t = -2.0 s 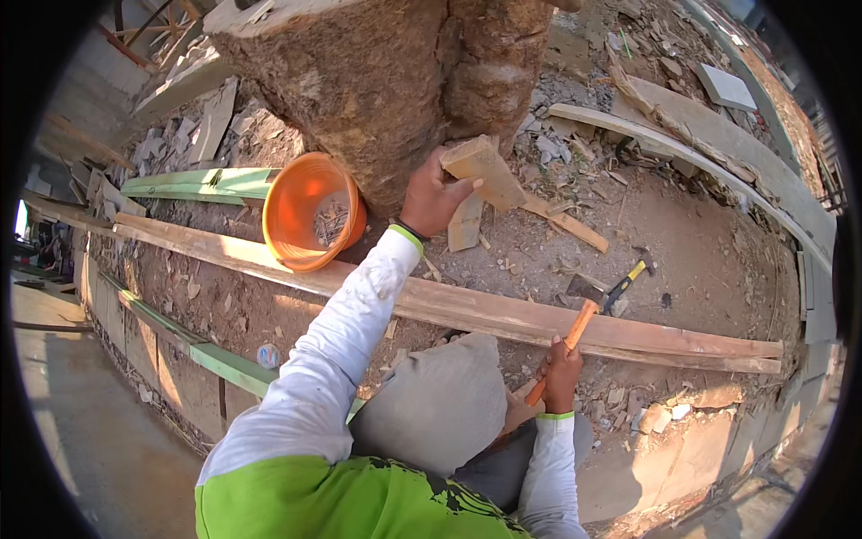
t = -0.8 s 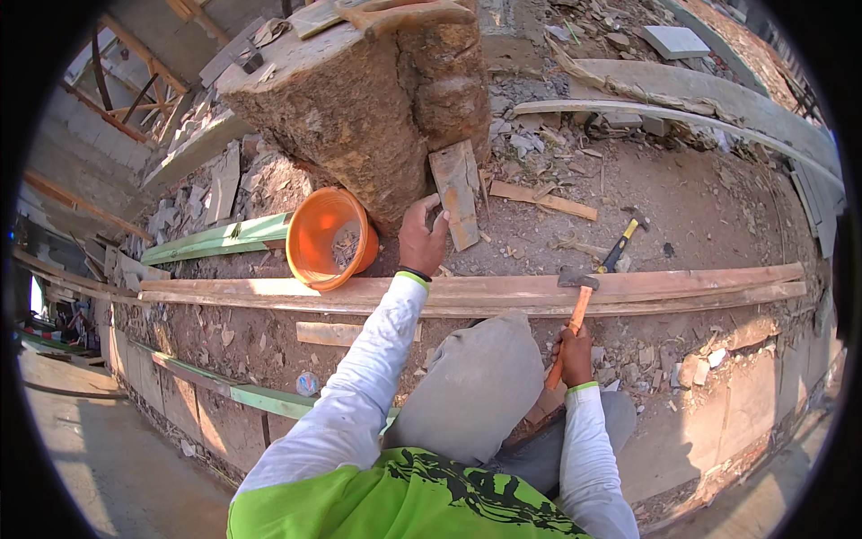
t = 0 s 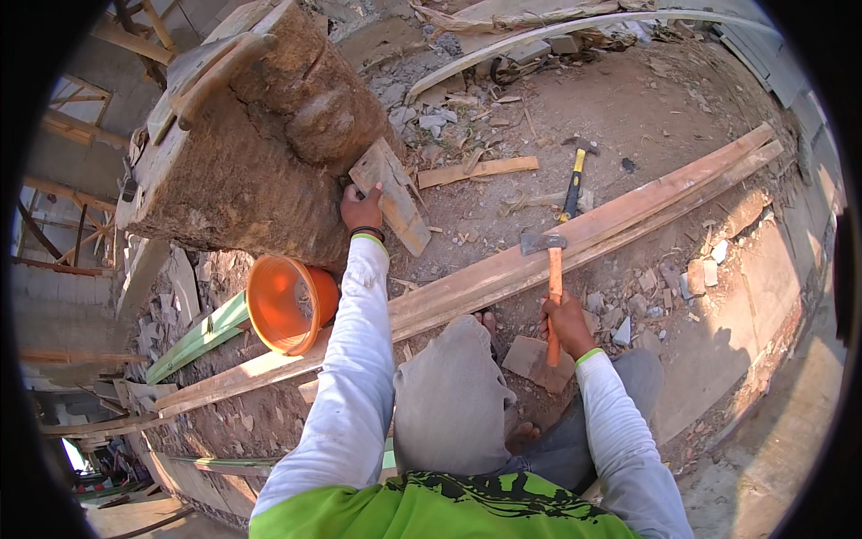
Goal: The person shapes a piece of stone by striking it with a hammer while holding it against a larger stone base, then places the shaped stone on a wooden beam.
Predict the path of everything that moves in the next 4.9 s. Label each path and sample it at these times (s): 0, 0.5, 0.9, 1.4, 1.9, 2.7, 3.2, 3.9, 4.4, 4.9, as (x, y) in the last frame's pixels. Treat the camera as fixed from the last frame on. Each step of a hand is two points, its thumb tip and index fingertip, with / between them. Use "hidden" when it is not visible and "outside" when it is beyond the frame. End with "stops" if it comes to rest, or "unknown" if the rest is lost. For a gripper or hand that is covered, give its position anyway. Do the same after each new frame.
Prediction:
hatchet with orange handle: (555, 280) (551, 263) (688, 172) (539, 181) (555, 261) (552, 275) (548, 276) (534, 271) (520, 143) (475, 168)
short wide weathered board: (392, 197) (448, 164) (442, 167) (449, 170) (452, 220) (435, 168) (422, 151) (422, 167) stops
left hand: (379, 181)/(369, 186) (431, 175)/(424, 159) (427, 181)/(418, 165) (431, 183)/(427, 168) (426, 219)/(414, 209) (422, 148)/(410, 138) (412, 153)/(394, 142) (410, 164)/(396, 143) (414, 168)/(399, 154) (418, 172)/(405, 157)
right hand: (544, 301)/(546, 298) (547, 284)/(551, 275) (572, 171)/(563, 139) (526, 193)/(530, 208) (542, 276)/(547, 282) (537, 295)/(540, 280) (537, 295)/(539, 284) (526, 287)/(530, 286) (478, 181)/(483, 181) (469, 187)/(479, 200)

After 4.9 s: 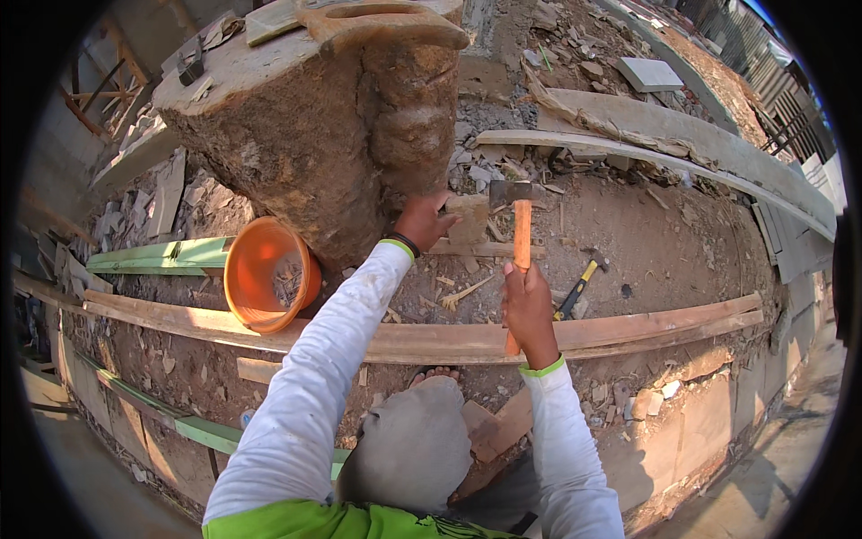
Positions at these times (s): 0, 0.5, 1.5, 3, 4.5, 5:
hatchet with orange handle: (521, 247) (511, 275) (517, 256) (503, 248) (552, 245) (528, 263)
right hand: (510, 261)/(509, 274) (503, 285)/(510, 294) (502, 276)/(506, 291) (499, 278)/(502, 286) (521, 277)/(509, 287) (510, 287)/(502, 302)

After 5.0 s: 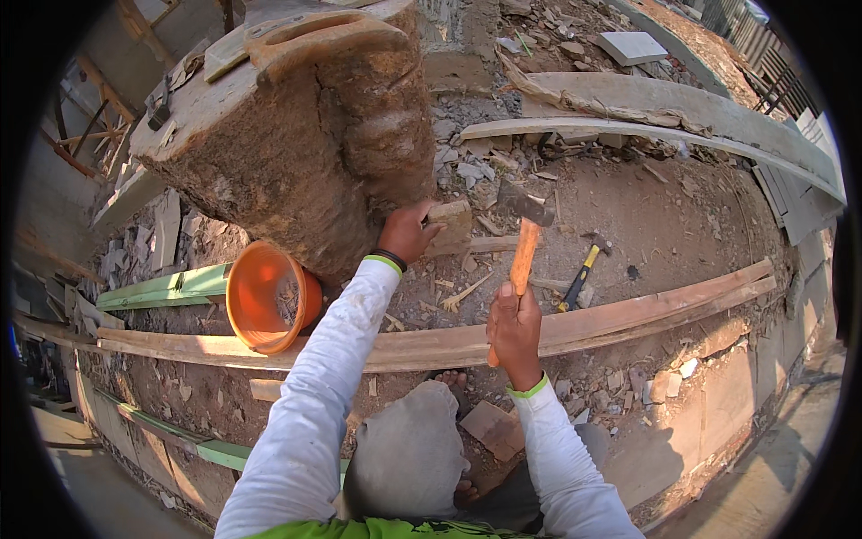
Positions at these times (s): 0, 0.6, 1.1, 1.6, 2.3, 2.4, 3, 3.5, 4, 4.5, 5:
hatchet with orange handle: (523, 259) (608, 271) (565, 279) (518, 235) (525, 249) (492, 255) (492, 256) (496, 265) (492, 265) (615, 292) (605, 221)
right hand: (506, 286)/(500, 302) (524, 276)/(515, 285) (510, 290)/(498, 295) (508, 263)/(506, 271) (506, 274)/(506, 280) (481, 271)/(481, 286) (480, 278)/(482, 296) (485, 276)/(491, 291) (490, 281)/(499, 287) (562, 274)/(543, 281) (566, 241)/(539, 253)

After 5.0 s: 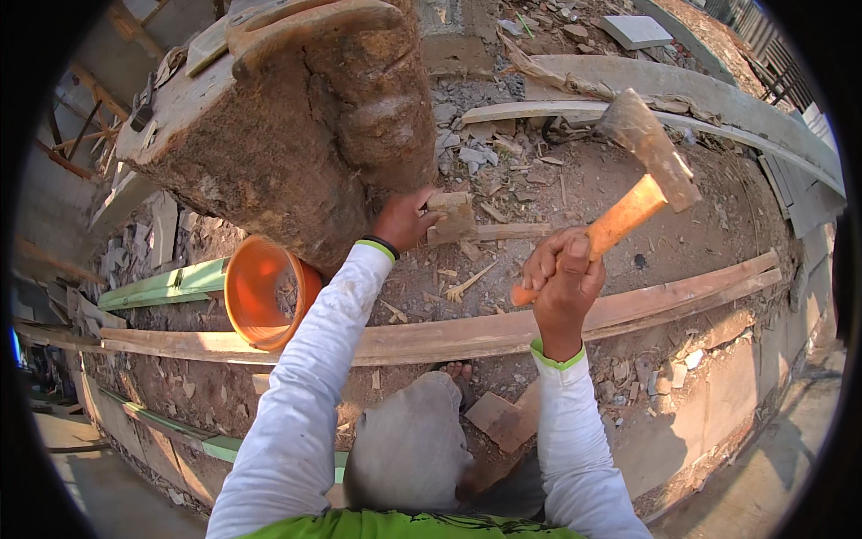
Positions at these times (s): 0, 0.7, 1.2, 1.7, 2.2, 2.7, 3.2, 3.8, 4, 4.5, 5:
hatchet with orange handle: (622, 218) (534, 248) (577, 257) (618, 284) (527, 253) (497, 260) (604, 258) (502, 239) (489, 247) (498, 248) (661, 242)
short wide weathered board: (451, 217) (468, 216) (463, 217) (462, 218) (476, 217) (461, 215) (460, 212) (443, 200) (455, 209) (466, 206) (442, 206)
left hand: (440, 218)/(438, 195) (452, 212)/(449, 191) (449, 213)/(448, 193) (456, 217)/(455, 197) (466, 213)/(465, 190) (451, 211)/(447, 191) (448, 211)/(445, 191) (428, 197)/(421, 179) (442, 201)/(435, 180) (456, 203)/(450, 180) (432, 202)/(427, 180)
right hand: (581, 239)/(553, 250) (520, 271)/(516, 275) (537, 260)/(524, 279) (561, 274)/(541, 276) (521, 257)/(523, 274) (486, 269)/(486, 284) (555, 251)/(537, 248) (490, 263)/(494, 268) (482, 270)/(490, 273) (487, 269)/(496, 271) (597, 224)/(579, 215)

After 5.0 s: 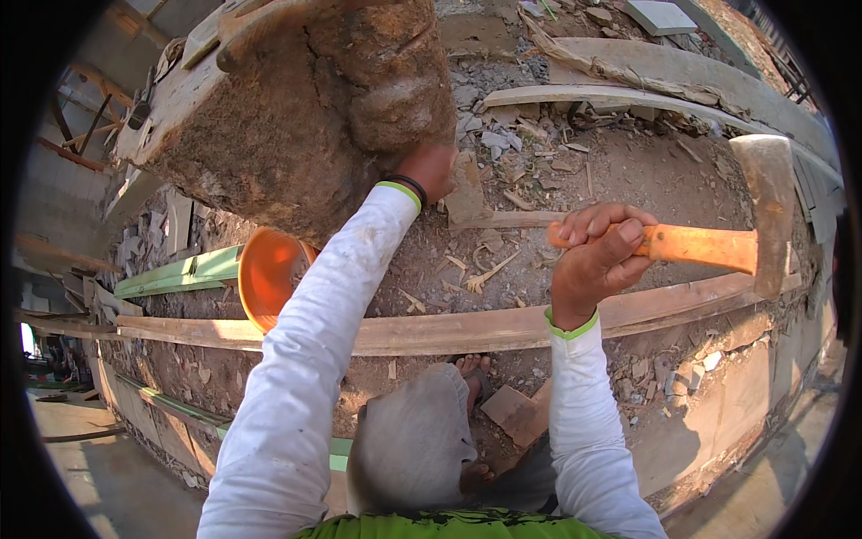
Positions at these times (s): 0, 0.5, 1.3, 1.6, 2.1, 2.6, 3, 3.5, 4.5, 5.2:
hatchet with orange handle: (698, 247) (530, 225) (517, 233) (533, 241) (561, 202) (619, 138) (520, 232) (532, 243) (594, 156) (627, 128)
short wide weathered board: (465, 190) (482, 191) (486, 191) (486, 189) (489, 181) (476, 185) (479, 186) (502, 184) (488, 182) (478, 181)
left hand: (453, 186)/(449, 163) (466, 175)/(468, 164) (474, 176)/(472, 161) (471, 168)/(475, 160) (476, 166)/(477, 152) (464, 176)/(461, 161) (463, 172)/(467, 161) (488, 177)/(489, 163) (475, 176)/(473, 157) (467, 171)/(465, 154)
right hand: (632, 221)/(612, 209) (522, 232)/(523, 247) (511, 239)/(519, 250) (528, 245)/(524, 261) (539, 226)/(544, 233) (600, 159)/(578, 182) (513, 240)/(511, 258) (527, 240)/(528, 254) (577, 176)/(569, 200) (584, 168)/(570, 192)

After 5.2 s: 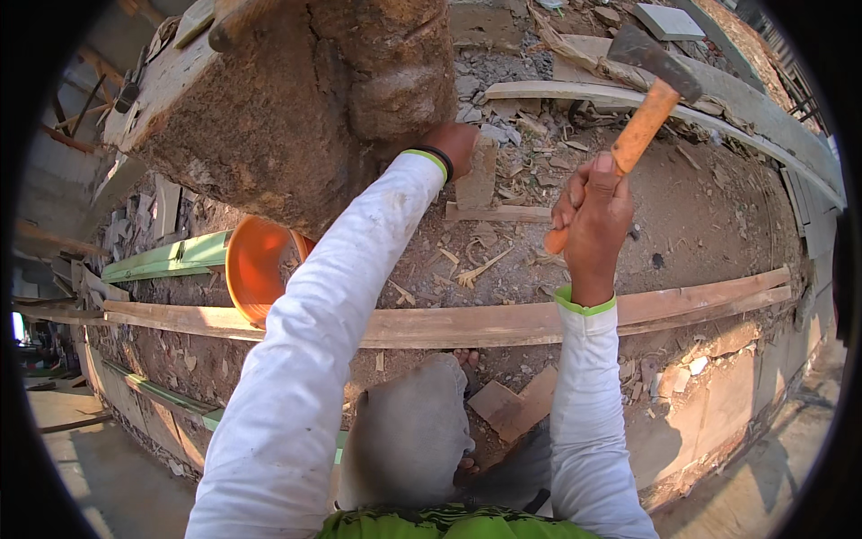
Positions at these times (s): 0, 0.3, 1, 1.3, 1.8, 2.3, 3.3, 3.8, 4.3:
hatchet with orange handle: (637, 135) (503, 218) (518, 228) (670, 160) (543, 254) (556, 324) (549, 313) (571, 248) (553, 212)
short wide weathered board: (477, 175) (470, 172) (476, 174) (478, 173) (474, 212) (478, 264) (483, 170) (491, 178) (496, 179)
left hand: (466, 164)/(465, 147) (459, 169)/(457, 152) (469, 168)/(466, 147) (465, 160)/(468, 149) (446, 222)/(452, 205) (471, 291)/(460, 260) (471, 174)/(465, 157) (478, 181)/(477, 157) (483, 183)/(479, 161)
right hand: (590, 172)/(573, 194) (494, 234)/(494, 255) (513, 232)/(512, 253) (604, 170)/(582, 190) (531, 256)/(529, 271) (543, 331)/(541, 338) (529, 332)/(533, 335) (547, 279)/(546, 283) (534, 229)/(537, 242)

